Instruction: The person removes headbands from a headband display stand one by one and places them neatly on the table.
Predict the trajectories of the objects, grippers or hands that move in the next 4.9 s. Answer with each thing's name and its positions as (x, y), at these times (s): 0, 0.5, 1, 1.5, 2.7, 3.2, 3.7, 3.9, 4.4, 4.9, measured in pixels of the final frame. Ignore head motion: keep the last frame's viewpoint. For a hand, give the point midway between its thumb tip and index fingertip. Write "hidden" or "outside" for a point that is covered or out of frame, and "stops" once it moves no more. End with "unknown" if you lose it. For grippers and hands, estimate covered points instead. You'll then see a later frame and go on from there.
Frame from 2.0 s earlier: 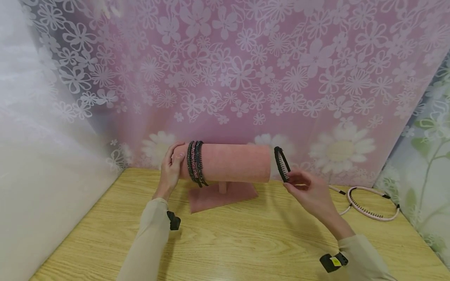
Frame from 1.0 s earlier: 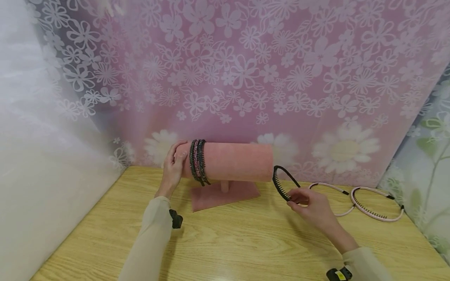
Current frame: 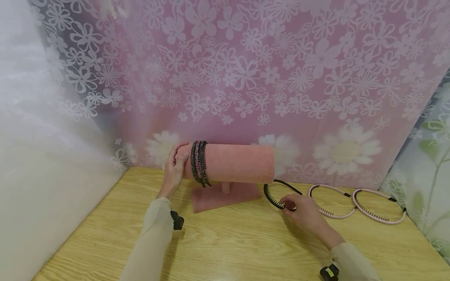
right hand: (285, 208) (283, 208) (283, 208) (291, 198) (291, 171) (280, 162) (265, 158) (260, 157) (249, 155) (239, 151)

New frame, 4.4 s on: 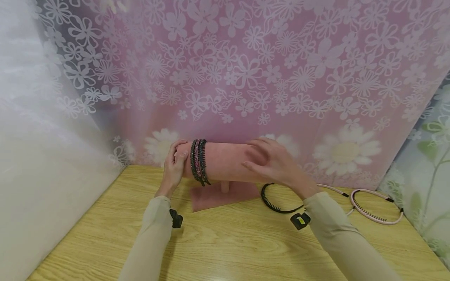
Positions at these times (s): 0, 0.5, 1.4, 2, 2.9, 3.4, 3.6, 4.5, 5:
right hand: (249, 154) (239, 151) (220, 145) (212, 142) (207, 147) (209, 148) stops

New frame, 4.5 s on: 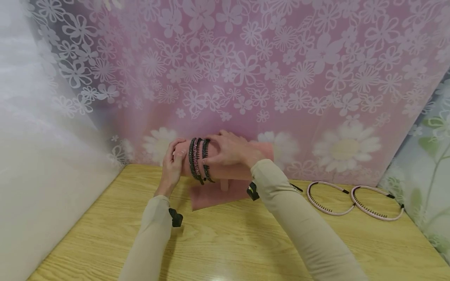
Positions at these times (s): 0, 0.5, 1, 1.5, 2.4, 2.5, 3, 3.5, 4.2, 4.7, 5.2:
dark textured toothed headband: (206, 160) (207, 160) (211, 160) (216, 160) (225, 160) (225, 160) (230, 160) (235, 161) (243, 161) (247, 161) (252, 161)
right hand: (209, 149) (210, 149) (213, 149) (219, 150) (227, 149) (229, 150) (233, 150) (238, 151) (245, 151) (250, 152) (255, 152)

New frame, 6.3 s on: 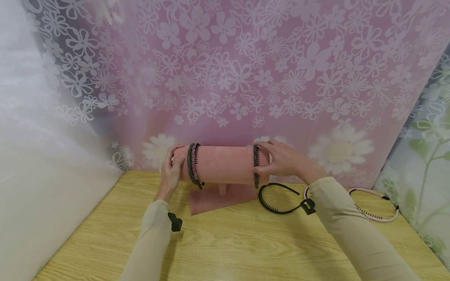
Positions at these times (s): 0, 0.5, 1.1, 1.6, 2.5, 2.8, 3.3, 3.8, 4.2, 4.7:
dark textured toothed headband: (257, 165) (261, 165) (263, 164) (264, 163) (265, 162) (266, 161) (268, 160) (273, 160) (278, 161) (285, 164)
right hand: (258, 156) (261, 156) (264, 157) (266, 158) (271, 167) (272, 167) (275, 168) (280, 169) (286, 170) (291, 175)

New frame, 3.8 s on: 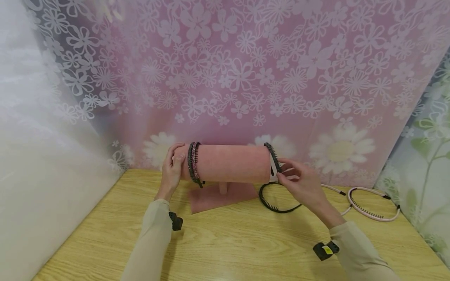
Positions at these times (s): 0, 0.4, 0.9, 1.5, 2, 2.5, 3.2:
dark textured toothed headband: (274, 159) (279, 160) (286, 162) (296, 168) (308, 174) (324, 181) (344, 196)
right hand: (280, 167) (286, 169) (292, 174) (303, 180) (315, 187) (331, 195) (349, 211)

